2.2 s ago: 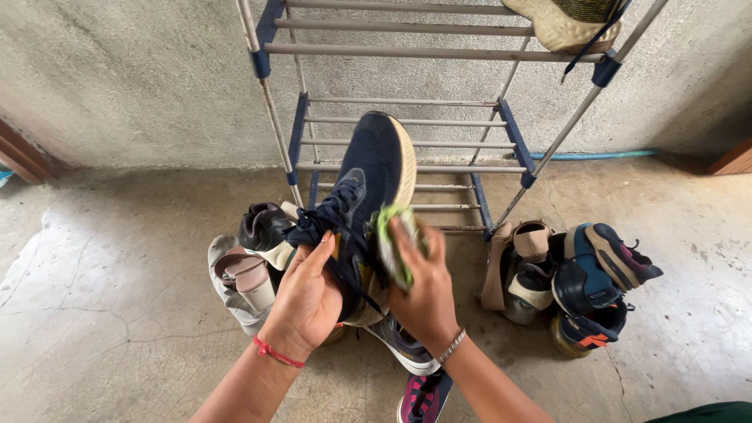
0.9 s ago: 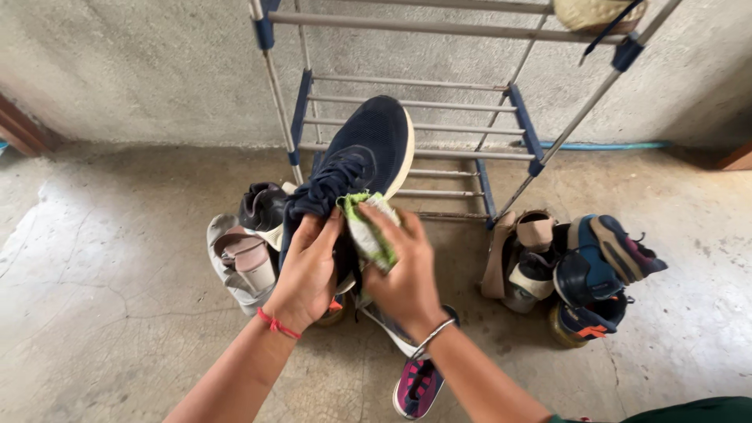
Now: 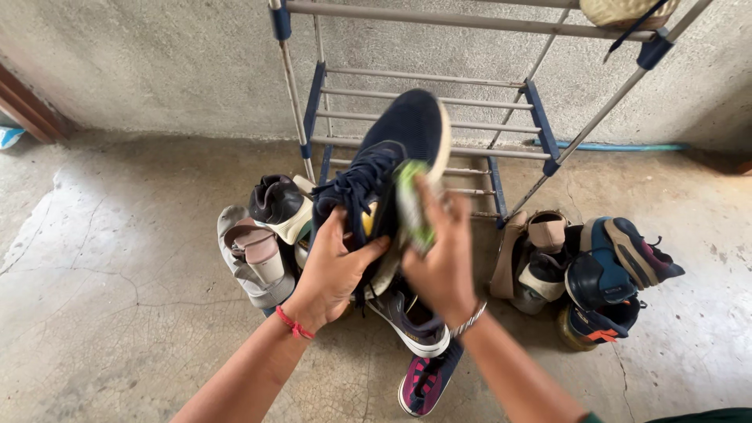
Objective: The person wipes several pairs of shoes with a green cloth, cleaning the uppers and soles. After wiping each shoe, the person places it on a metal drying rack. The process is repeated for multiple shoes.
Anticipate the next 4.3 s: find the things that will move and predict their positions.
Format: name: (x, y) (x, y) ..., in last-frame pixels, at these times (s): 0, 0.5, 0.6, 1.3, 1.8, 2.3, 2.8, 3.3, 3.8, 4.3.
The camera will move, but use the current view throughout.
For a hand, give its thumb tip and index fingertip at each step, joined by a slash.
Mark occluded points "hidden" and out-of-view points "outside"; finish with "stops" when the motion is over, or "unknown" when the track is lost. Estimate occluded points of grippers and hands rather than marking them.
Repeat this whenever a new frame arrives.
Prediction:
green and white cloth: (412, 206) (412, 201) (395, 234) (401, 203) (385, 255) (405, 245) (411, 231) (394, 185) (361, 186) (386, 176)
navy sneaker with yellow accents: (385, 182) (379, 171) (363, 170) (355, 179) (354, 183) (347, 169) (334, 173) (348, 163) (334, 153) (328, 158)
left hand: (387, 241)/(375, 202) (369, 217)/(362, 185) (357, 211)/(350, 179) (364, 225)/(350, 183) (353, 246)/(352, 174) (334, 202)/(327, 168) (373, 226)/(373, 207) (379, 227)/(382, 212) (384, 239)/(387, 213) (367, 216)/(377, 199)
right hand: (416, 245)/(419, 182) (417, 241)/(417, 180) (412, 268)/(392, 214) (407, 226)/(399, 180) (393, 263)/(380, 221) (386, 275)/(397, 218) (406, 272)/(401, 222) (418, 219)/(381, 172) (387, 221)/(347, 170) (408, 214)/(376, 154)

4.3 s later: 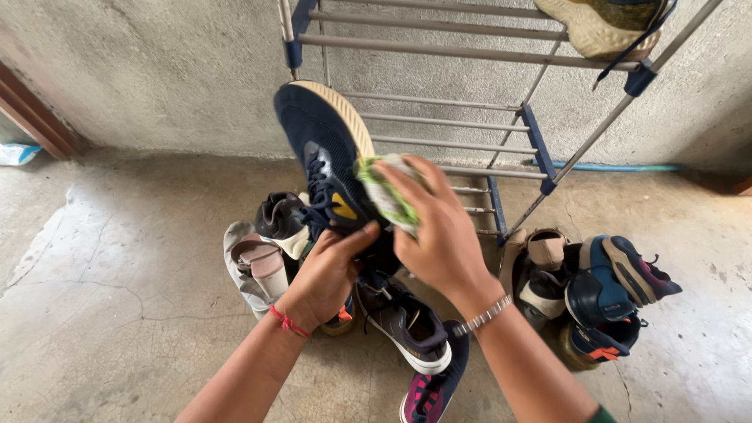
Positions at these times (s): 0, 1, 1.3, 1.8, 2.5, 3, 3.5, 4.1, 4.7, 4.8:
green and white cloth: (389, 192) (419, 252) (407, 197) (423, 222) (411, 207) (451, 256) (556, 138) (580, 33) (628, 23) (620, 28)
navy sneaker with yellow accents: (333, 174) (330, 174) (343, 191) (350, 217) (358, 211) (399, 216) (458, 169) (501, 69) outside outside
navy sneaker with yellow accents: (605, 27) (605, 27) (605, 27) (605, 27) (605, 27) (605, 27) (605, 27) (605, 27) outside outside
left hand: (370, 230)/(380, 213) (343, 207)/(359, 200) (356, 208)/(377, 204) (372, 221)/(381, 216) (379, 230)/(383, 212) (336, 209)/(357, 195) (428, 275)/(433, 235) (469, 177)/(482, 135) (571, 44)/outside (582, 44)/outside
right hand: (409, 228)/(379, 171) (432, 280)/(408, 230) (427, 236)/(402, 181) (423, 260)/(414, 211) (422, 243)/(400, 201) (439, 288)/(422, 275) (535, 176)/(551, 130) (596, 95)/(544, 41) (634, 68)/outside (637, 62)/outside

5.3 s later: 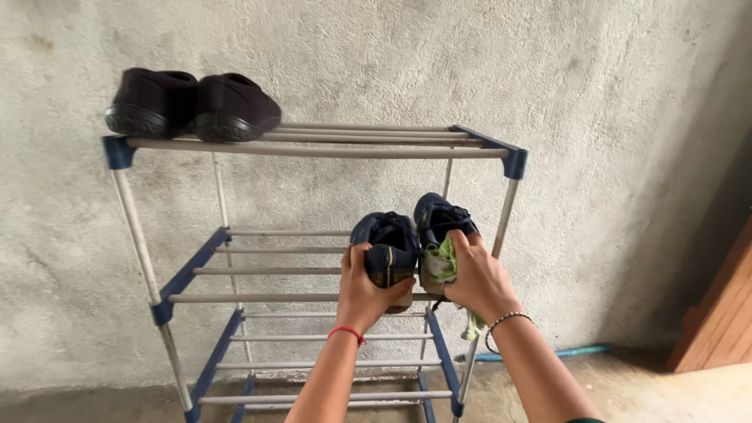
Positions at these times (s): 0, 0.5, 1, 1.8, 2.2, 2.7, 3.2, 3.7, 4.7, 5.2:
green and white cloth: (441, 263) (442, 259) (441, 263) (443, 259) (439, 254) (435, 256) (434, 259) outside outside outside
navy sneaker with yellow accents: (387, 250) (391, 245) (387, 246) (381, 245) (377, 243) (383, 244) (376, 243) (383, 274) stops
navy sneaker with yellow accents: (445, 235) (446, 241) (444, 242) (443, 239) (439, 234) (439, 238) (437, 238) (453, 264) stops
left hand: (411, 279)/(372, 245) (419, 273)/(378, 240) (418, 275)/(377, 238) (408, 273)/(366, 236) (407, 271)/(366, 237) (405, 273)/(365, 237) (400, 270)/(352, 229) outside/(334, 415) outside outside
right hand: (450, 286)/(451, 232) (453, 284)/(453, 226) (440, 290)/(452, 231) (444, 285)/(451, 229) (451, 278)/(449, 224) (444, 281)/(446, 227) (450, 290)/(440, 225) outside/(475, 414) outside outside

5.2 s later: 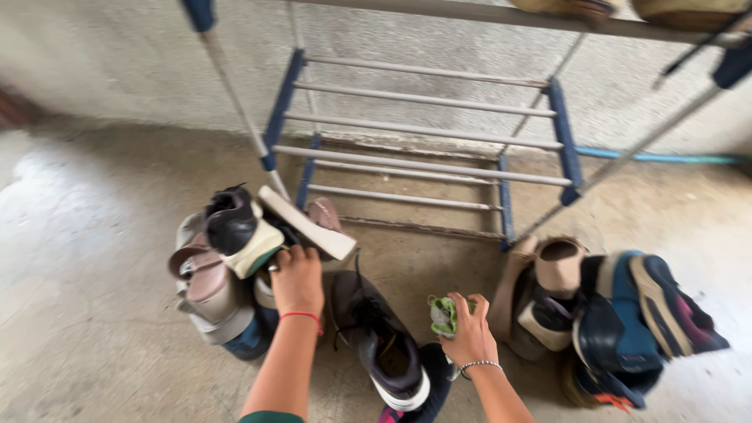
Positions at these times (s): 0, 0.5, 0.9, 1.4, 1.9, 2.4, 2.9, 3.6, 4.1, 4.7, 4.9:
green and white cloth: (444, 316) (499, 307) (538, 314) (664, 324) (611, 281) (594, 357) (603, 311) (449, 374) (525, 347) (530, 277) (446, 247)
teal-blue mesh sneaker: (615, 320) (615, 320) (615, 320) (615, 320) (615, 320) (631, 297) (570, 312) (458, 209) (404, 153) (336, 248) (315, 271)
navy and pink sneaker: (674, 305) (674, 305) (674, 305) (669, 282) (561, 252) (440, 311) stops
left hand: (307, 266)/(306, 259) (353, 314)/(346, 291) (367, 316)/(367, 307) (429, 311)/(436, 301) (424, 304)/(430, 297) (396, 292)/(400, 288) (458, 255)/(461, 248) (489, 215)/(477, 225) (384, 161)/(422, 160) (314, 303)/(343, 228) (317, 295)/(337, 253)
right hand: (442, 340)/(451, 293) (490, 328)/(515, 287) (531, 308)/(563, 289) (658, 308)/(693, 325) (607, 270)/(621, 265) (591, 343)/(615, 314) (605, 300)/(627, 237) (497, 383)/(453, 330) (438, 351)/(422, 333) (543, 293)/(603, 226) (454, 259)/(488, 210)

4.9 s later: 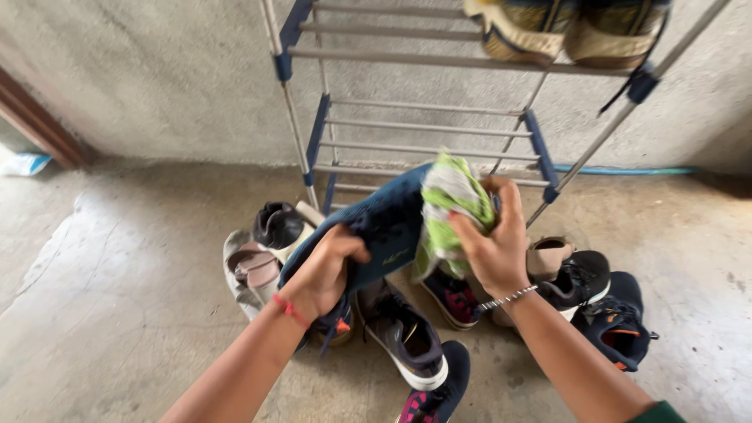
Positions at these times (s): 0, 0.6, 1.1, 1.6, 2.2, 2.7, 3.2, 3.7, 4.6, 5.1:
green and white cloth: (452, 215) (410, 217) (392, 219) (364, 227) (411, 229) (371, 243) (327, 239) (336, 214) (400, 197) (437, 222)
teal-blue mesh sneaker: (367, 235) (355, 224) (306, 260) (301, 248) (297, 233) (298, 232) (288, 220) (304, 246) (338, 244) (341, 243)
left hand: (367, 254)/(376, 229) (355, 233)/(378, 215) (371, 254)/(391, 256) (386, 263)/(394, 259) (373, 279)/(372, 275) (367, 279)/(378, 276) (374, 277)/(388, 259) (367, 288)/(367, 292) (365, 290)/(373, 287) (361, 289)/(365, 290)
right hand: (458, 220)/(478, 189) (402, 256)/(410, 208) (424, 248)/(374, 224) (402, 270)/(353, 237) (451, 276)/(398, 232) (413, 287)/(351, 247) (394, 274)/(321, 262) (384, 254)/(324, 233) (423, 243)/(387, 189) (453, 259)/(414, 214)

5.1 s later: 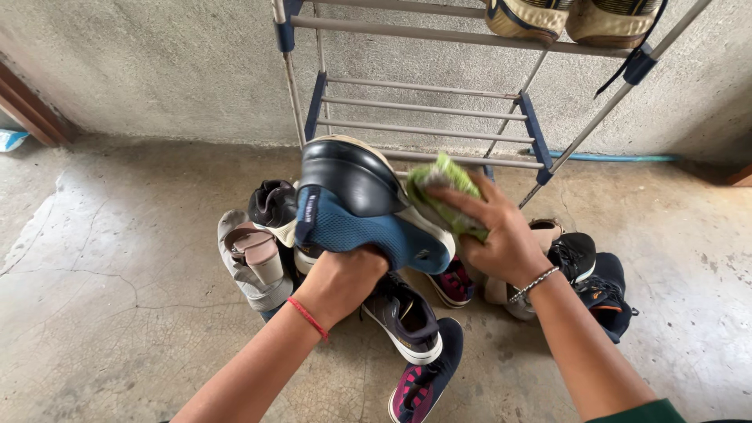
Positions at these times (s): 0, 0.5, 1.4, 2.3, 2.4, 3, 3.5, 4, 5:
green and white cloth: (447, 196) (444, 200) (363, 210) (395, 213) (405, 215) (441, 198) (433, 199) (444, 191) (453, 172)
teal-blue mesh sneaker: (364, 209) (361, 204) (325, 186) (405, 217) (413, 212) (369, 211) (339, 218) (338, 217) (344, 209)
left hand: (367, 265)/(371, 266) (363, 263)/(368, 265) (371, 248)/(380, 236) (387, 239)/(394, 224) (369, 220)/(384, 212) (401, 238)/(409, 233) (375, 250)/(383, 236) (368, 241)/(380, 217) (386, 241)/(388, 234)
right hand: (462, 233)/(425, 188) (472, 237)/(426, 206) (402, 247)/(356, 234) (429, 264)/(386, 221) (421, 262)/(393, 223) (450, 229)/(422, 193) (464, 238)/(414, 202) (471, 243)/(439, 202) (461, 215)/(440, 171)

